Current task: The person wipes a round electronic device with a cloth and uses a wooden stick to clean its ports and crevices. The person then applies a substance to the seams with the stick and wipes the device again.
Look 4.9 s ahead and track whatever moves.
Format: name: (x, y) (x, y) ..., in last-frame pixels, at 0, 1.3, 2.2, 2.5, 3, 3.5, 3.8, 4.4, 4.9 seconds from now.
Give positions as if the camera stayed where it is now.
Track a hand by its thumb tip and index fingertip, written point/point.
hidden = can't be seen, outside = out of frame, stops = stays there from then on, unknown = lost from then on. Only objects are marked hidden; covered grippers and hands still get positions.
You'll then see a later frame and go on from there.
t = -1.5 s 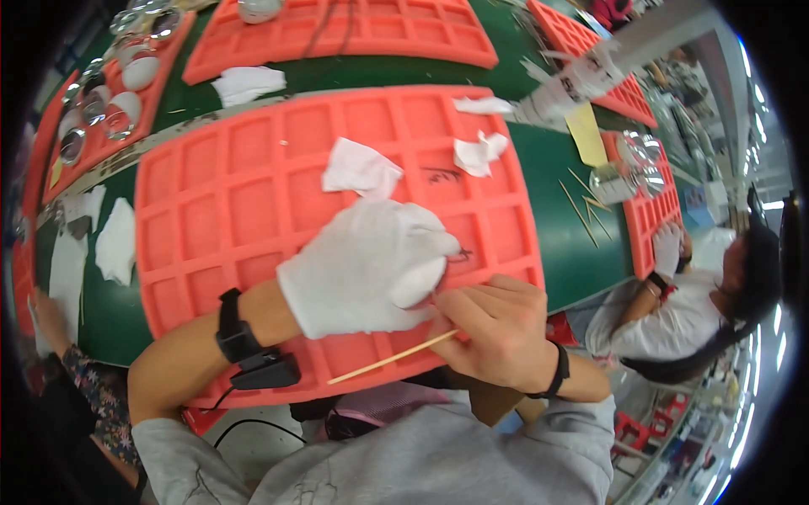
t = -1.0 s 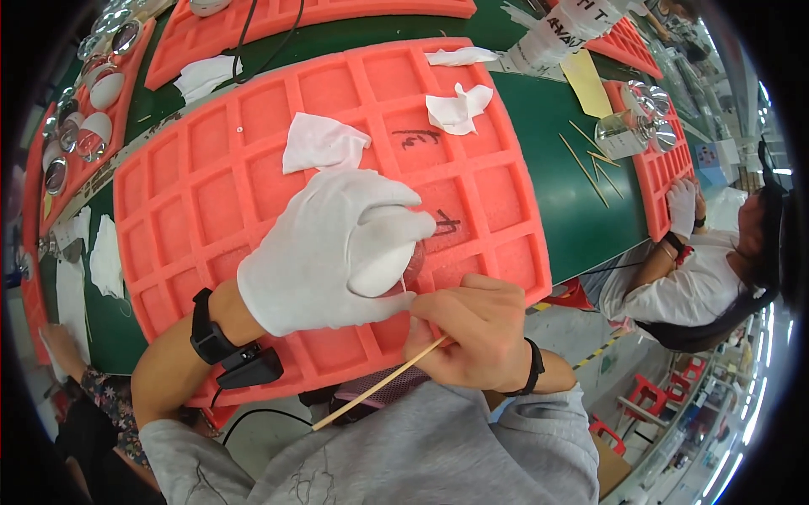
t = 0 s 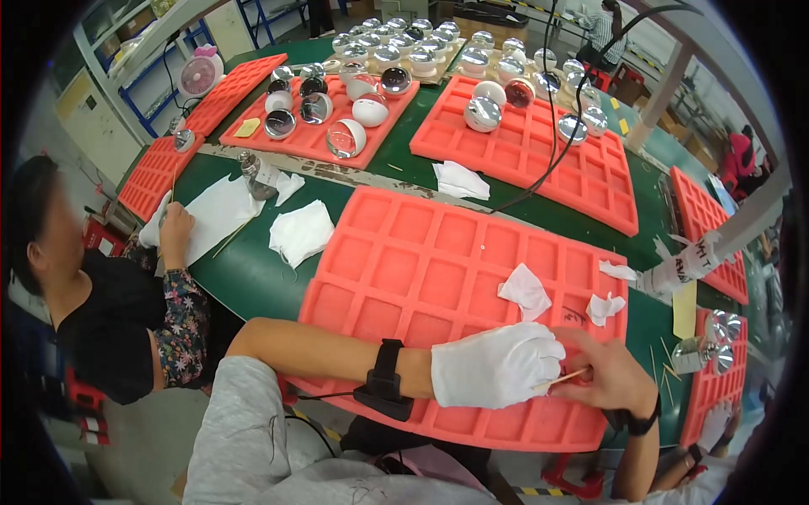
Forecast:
thin wooden stick: (569, 376) (521, 352) (520, 355) (520, 355) (529, 353) (540, 376) (543, 363) (531, 359) (536, 357)
left hand: (532, 384)/(539, 372) (510, 364)/(543, 355) (503, 379)/(531, 361) (505, 382)/(533, 367) (508, 380)/(518, 373) (503, 377)/(505, 368) (528, 359)/(523, 347) (510, 359)/(504, 354) (506, 360)/(502, 356)
right hand: (558, 394)/(560, 355) (535, 392)/(527, 329) (535, 394)/(524, 333) (536, 393)/(524, 336) (540, 392)/(529, 336) (532, 409)/(525, 343) (536, 403)/(536, 338) (529, 402)/(521, 339) (535, 397)/(523, 338)

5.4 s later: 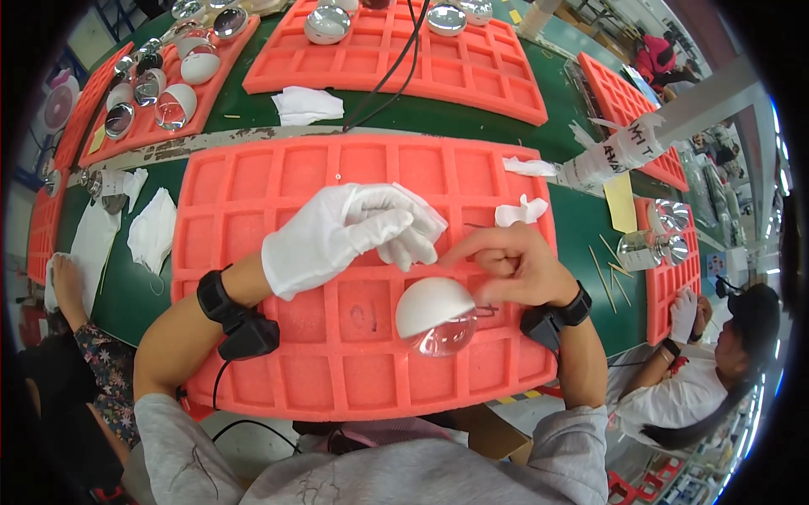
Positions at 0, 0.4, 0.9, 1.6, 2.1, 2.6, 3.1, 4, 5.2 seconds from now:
white and clear ball-shaped device: (436, 317) (436, 317) (436, 317) (433, 323) (436, 315) (429, 309) (428, 312) (421, 327) (424, 322)
thin wooden stick: (468, 277) (482, 262) (548, 231) (655, 197) (513, 257) (505, 246) (521, 244) (534, 296) (532, 271)
left hand: (415, 228)/(428, 227) (439, 259)/(450, 225) (407, 242)/(426, 222) (422, 364)/(460, 292) (438, 357)/(463, 291) (430, 340)/(445, 273) (447, 348)/(447, 276) (436, 344)/(437, 298) (437, 349)/(438, 287)
right hand: (470, 317)/(446, 256) (445, 282)/(435, 258) (523, 237)/(518, 229) (638, 190)/(590, 191) (518, 225)/(495, 279) (492, 240)/(469, 287) (484, 263)/(463, 298) (457, 328)/(455, 328) (458, 306)/(454, 320)

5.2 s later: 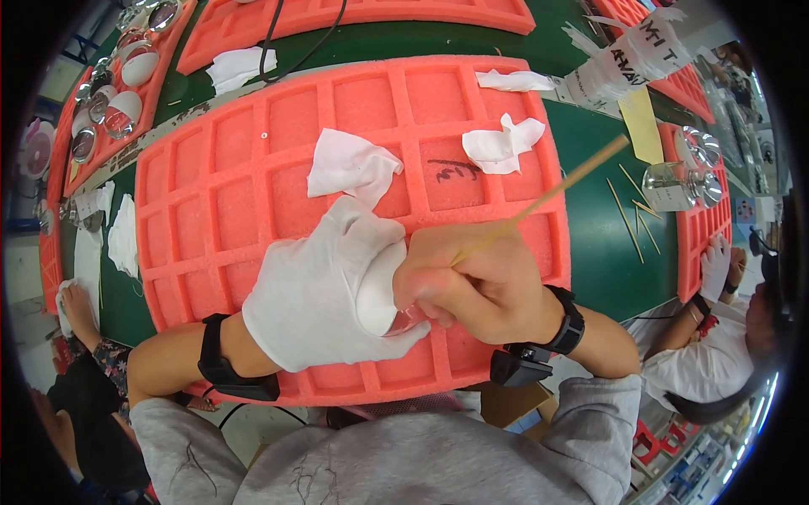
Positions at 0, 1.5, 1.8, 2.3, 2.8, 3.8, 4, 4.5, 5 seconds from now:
white and clear ball-shaped device: (386, 290) (389, 292) (391, 292) (404, 296) (401, 294) (408, 288) (410, 291) stops
thin wooden stick: (516, 221) (508, 229) (504, 271) (494, 342) (482, 397) (427, 346) (433, 348) (438, 358) (443, 364)
left hand: (407, 321)/(395, 246) (407, 318)/(405, 243) (406, 321)/(403, 243) (391, 313)/(399, 251) (381, 279)/(368, 293) (394, 307)/(388, 259) (394, 280)/(380, 260) (392, 295)/(394, 245) (395, 296)/(399, 245)
right hand: (403, 279)/(405, 296) (407, 281)/(408, 297) (400, 316)/(405, 315) (464, 294)/(460, 275) (457, 309)/(447, 291) (457, 296)/(445, 291) (467, 290)/(454, 286) (472, 297)/(456, 292) (474, 303)/(457, 295)

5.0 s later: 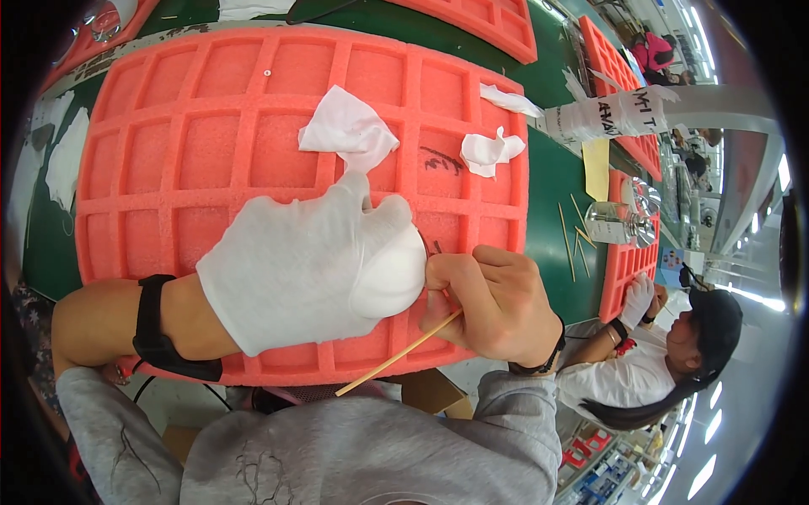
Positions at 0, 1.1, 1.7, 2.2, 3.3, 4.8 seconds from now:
white and clear ball-shaped device: (388, 269) (388, 263) (386, 260) (386, 258) (371, 280) (367, 284)
thin wooden stick: (410, 347) (408, 363) (387, 337) (464, 323) (508, 177) (521, 216)
left hand: (362, 273)/(384, 221) (360, 281)/(374, 227) (367, 280)/(375, 237) (360, 301)/(381, 219) (383, 296)/(400, 252) (376, 290)/(404, 245)
right hand: (441, 290)/(436, 278) (450, 294)/(445, 269) (430, 284)/(441, 283) (456, 293)/(471, 297) (458, 194)/(425, 257) (444, 224)/(419, 257)

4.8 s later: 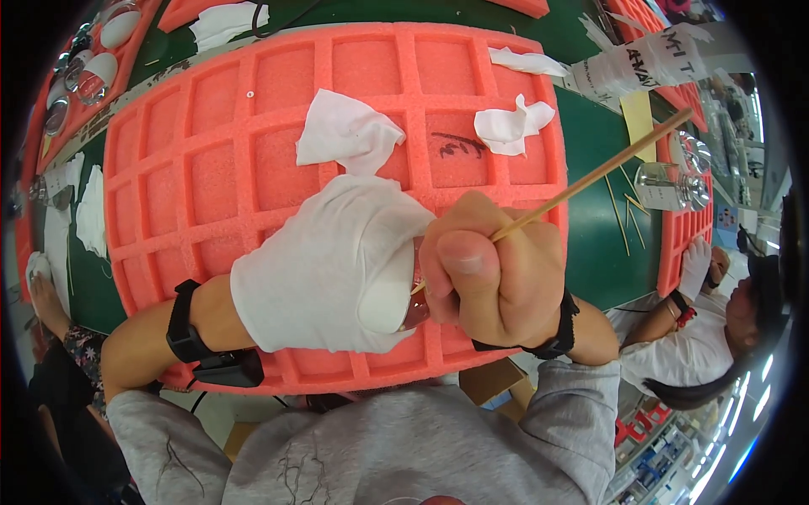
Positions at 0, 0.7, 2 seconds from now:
thin wooden stick: (544, 210) (546, 253) (557, 274)
right hand: (445, 234)/(431, 266) (422, 268)/(431, 281) (411, 293)/(416, 291)

